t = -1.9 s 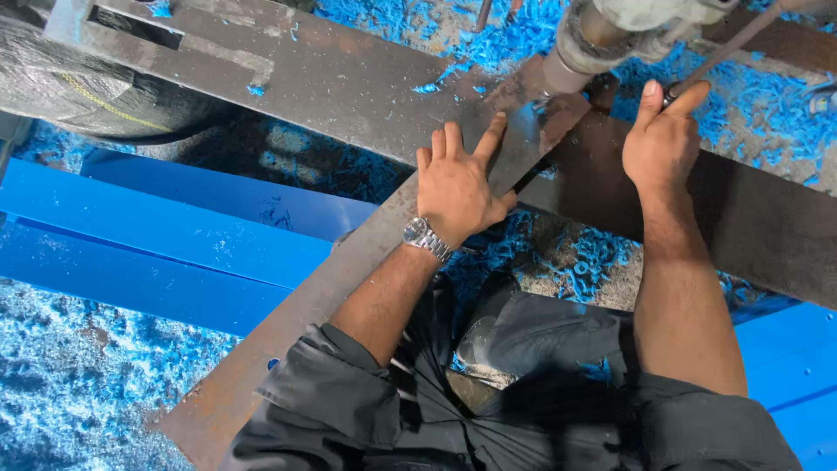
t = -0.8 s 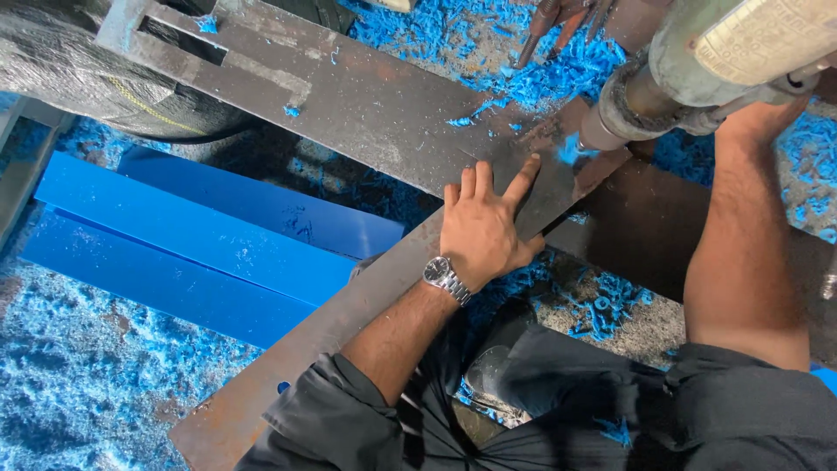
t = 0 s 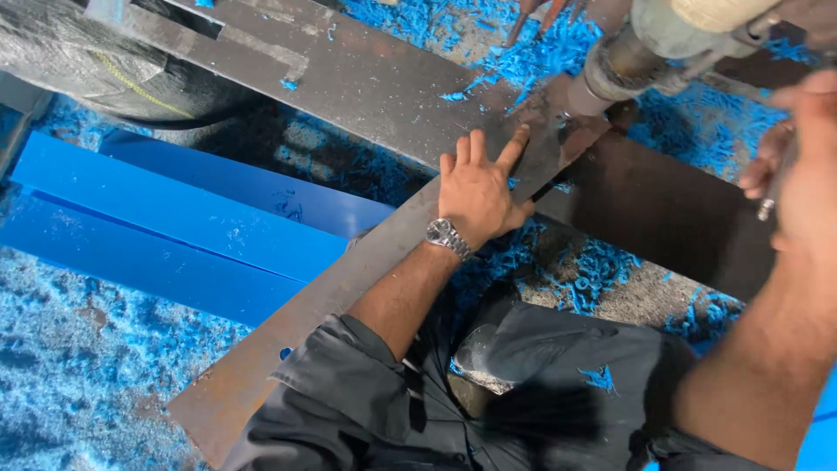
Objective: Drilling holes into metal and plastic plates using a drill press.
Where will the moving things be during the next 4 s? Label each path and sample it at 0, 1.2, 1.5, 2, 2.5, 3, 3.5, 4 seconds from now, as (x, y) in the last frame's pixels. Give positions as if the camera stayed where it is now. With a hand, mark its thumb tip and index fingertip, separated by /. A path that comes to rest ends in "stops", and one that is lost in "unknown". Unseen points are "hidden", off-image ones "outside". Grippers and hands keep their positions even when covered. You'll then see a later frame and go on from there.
drill press feed handle: (785, 164) (791, 100) (796, 98) (793, 88) (780, 89) (776, 85) (782, 89) (797, 113)
right hand: (785, 116)/(787, 115) (755, 115)/(733, 123) (758, 111)/(736, 127) (760, 97)/(737, 110) (757, 87)/(734, 104) (760, 72)/(736, 97) (755, 82)/(731, 115) (759, 141)/(735, 147)

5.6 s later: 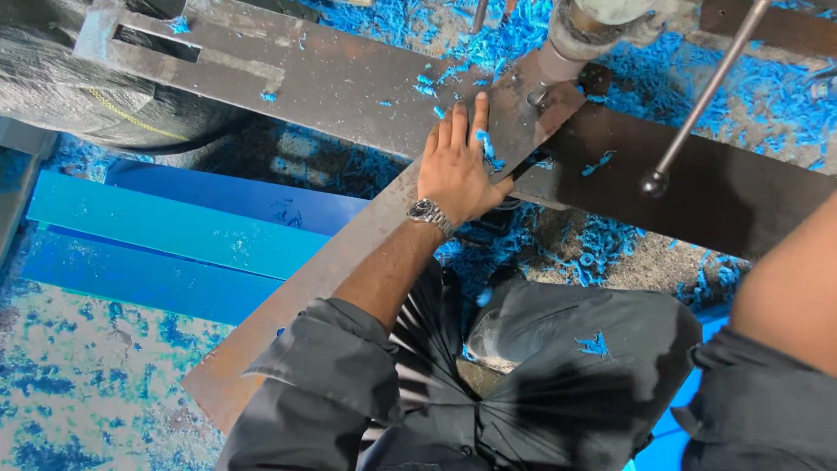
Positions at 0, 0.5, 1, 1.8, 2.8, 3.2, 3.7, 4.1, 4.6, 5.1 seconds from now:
rusty metal template plate: (386, 233) (391, 253) (407, 309) (445, 378) (440, 384) (425, 381) (439, 410) (435, 405) (430, 395) (413, 389)
left hand: (515, 181)/(476, 91) (512, 215)/(488, 123) (543, 347)/(571, 268) (598, 436)/(620, 410) outside/(668, 444) outside/(627, 448) (475, 467)/(533, 417) (474, 455)/(535, 414) (486, 465)/(524, 413) (504, 444)/(518, 410)

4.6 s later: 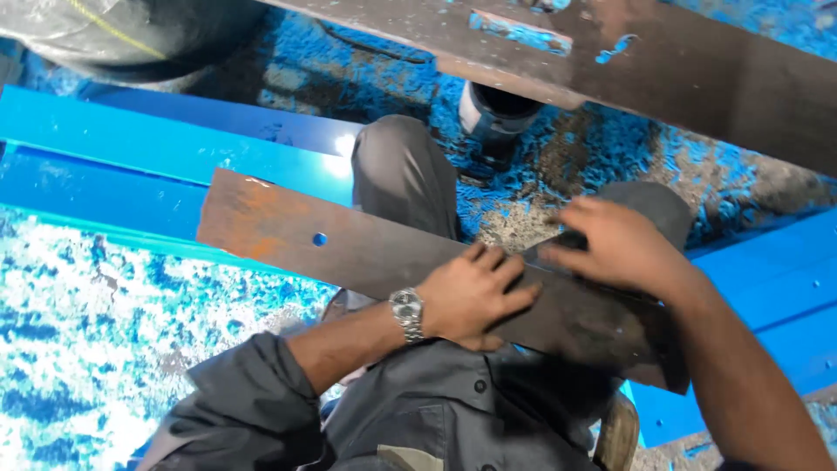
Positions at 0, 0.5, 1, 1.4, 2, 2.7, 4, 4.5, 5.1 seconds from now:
rusty metal template plate: (438, 277) (422, 282) (415, 278) (433, 285) (446, 242) (463, 216) (451, 257) (451, 265) (460, 261)
blue plastic plate with holes: hidden (435, 245) (427, 244) (449, 247) (441, 286) (471, 245) hidden hidden hidden
dark metal chisel: hidden hidden hidden hidden (756, 378) (631, 379) (680, 406) (675, 413) (666, 403)
left hand: (494, 344)/(534, 287) (512, 326)/(529, 287) (506, 336)/(538, 292) (492, 344)/(529, 300) (519, 307)/(548, 258) (539, 266)/(548, 231) (544, 332)/(596, 283) (655, 358)/(735, 302) (663, 353)/(743, 296)
right hand: (544, 256)/(544, 220) (476, 99)/(486, 86) (487, 103)/(494, 89) (541, 154)/(544, 141) outside/(836, 422) (633, 421)/(638, 385) (673, 435)/(695, 418) (665, 440)/(690, 434) (657, 429)/(680, 416)

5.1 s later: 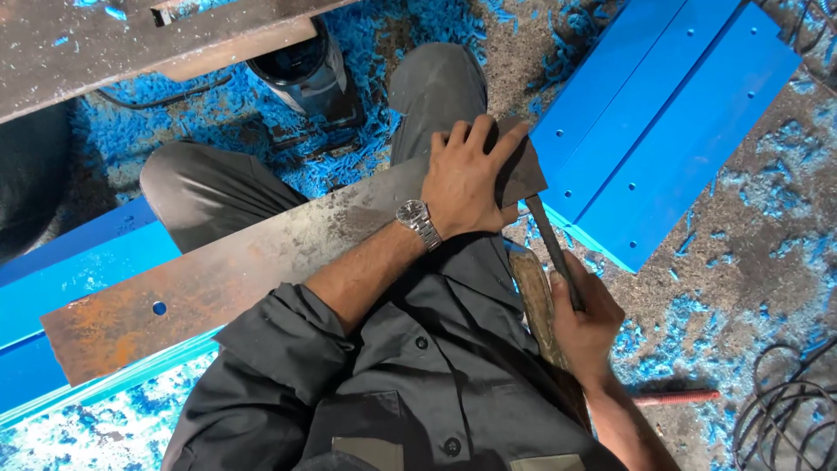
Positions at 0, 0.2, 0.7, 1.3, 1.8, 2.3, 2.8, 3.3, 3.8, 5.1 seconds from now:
rusty metal template plate: (303, 254) (301, 255) (303, 261) (303, 252) (308, 249) (307, 264) (307, 264) (307, 264) (295, 266) (310, 279)
dark metal chisel: (553, 251) (553, 251) (561, 251) (577, 276) (592, 220) (396, 226) (366, 234) (366, 234) (307, 191) hidden
left hand: (515, 214)/(526, 124) (505, 215)/(519, 126) (526, 251)/(542, 164) (509, 236)/(523, 141) (536, 246)/(543, 189) (376, 196)/(423, 194) (334, 202)/(378, 200) (336, 200)/(377, 201) (276, 149)/(295, 144) (296, 137)/(296, 137)
right hand: (558, 278)/(570, 255) (559, 280)/(571, 257) (551, 250)/(562, 228) (581, 303)/(594, 288) (602, 284)/(554, 255) (463, 284)/(463, 218) (455, 283)/(475, 260) (627, 185)/(601, 242) (460, 232)/(469, 238) (381, 233)/(381, 211)

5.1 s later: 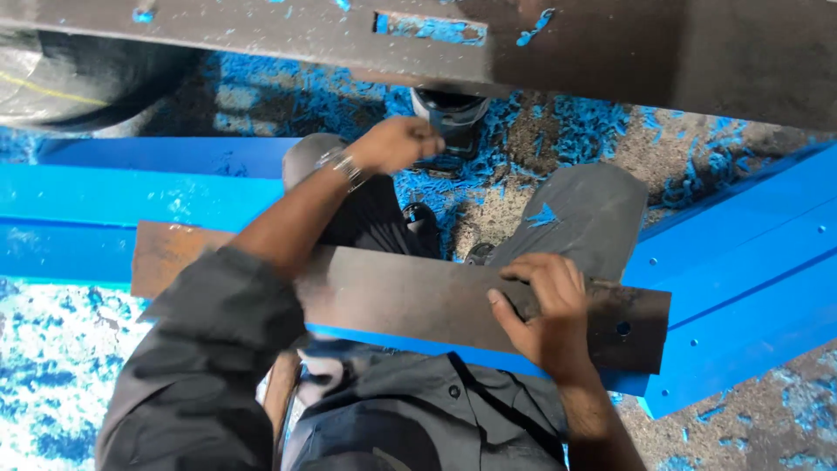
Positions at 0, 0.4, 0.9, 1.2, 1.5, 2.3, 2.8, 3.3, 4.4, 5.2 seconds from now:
rusty metal template plate: (399, 296) (392, 288) (411, 306) (410, 277) (433, 223) (435, 209) stops
blue plastic plate with holes: (399, 343) (399, 343) (399, 343) (399, 343) (399, 343) (385, 335) (402, 325) (669, 353) (632, 407) (668, 389)
left hand: (435, 147)/(431, 143) (338, 338)/(355, 245) (344, 355)/(371, 267) (350, 329)/(370, 238) (371, 270)/(393, 199) (241, 251)/(208, 209) (136, 255)/(162, 253) (621, 312)/(667, 211) (696, 397)/(699, 384) (670, 420)/(673, 403)
right hand: (496, 295)/(508, 277) (472, 367)/(471, 262) (493, 369)/(486, 289) (507, 343)/(501, 261) (517, 286)/(511, 210) (419, 305)/(457, 298) (453, 318)/(505, 320) (750, 458)/(728, 464) (643, 437)/(626, 439) (580, 448)/(551, 456)

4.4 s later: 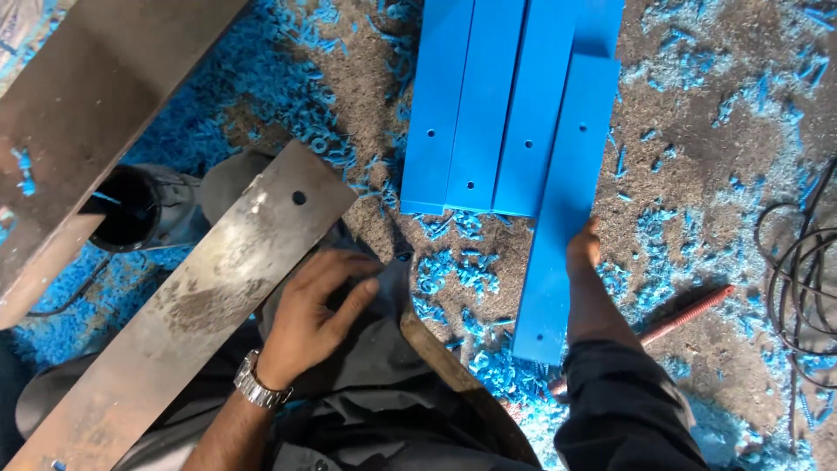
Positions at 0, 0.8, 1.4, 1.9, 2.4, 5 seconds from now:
rusty metal template plate: (183, 321) (183, 321) (183, 321) (183, 321) (182, 311) (78, 421)
blue plastic plate with holes: (568, 209) (567, 171) (577, 105) (588, 121) hidden hidden
plain blue plastic plate: outside outside outside outside outside (240, 394)
left hand: (374, 284)/(376, 267) (451, 276)/(447, 258) (439, 284)/(436, 265) (433, 319)/(428, 300) outside (407, 249)/(356, 227)
right hand: (591, 222)/(590, 233) (558, 284)/(555, 309) (556, 221)/(580, 238) (558, 178)/(589, 179) (205, 290)/(180, 281) unknown

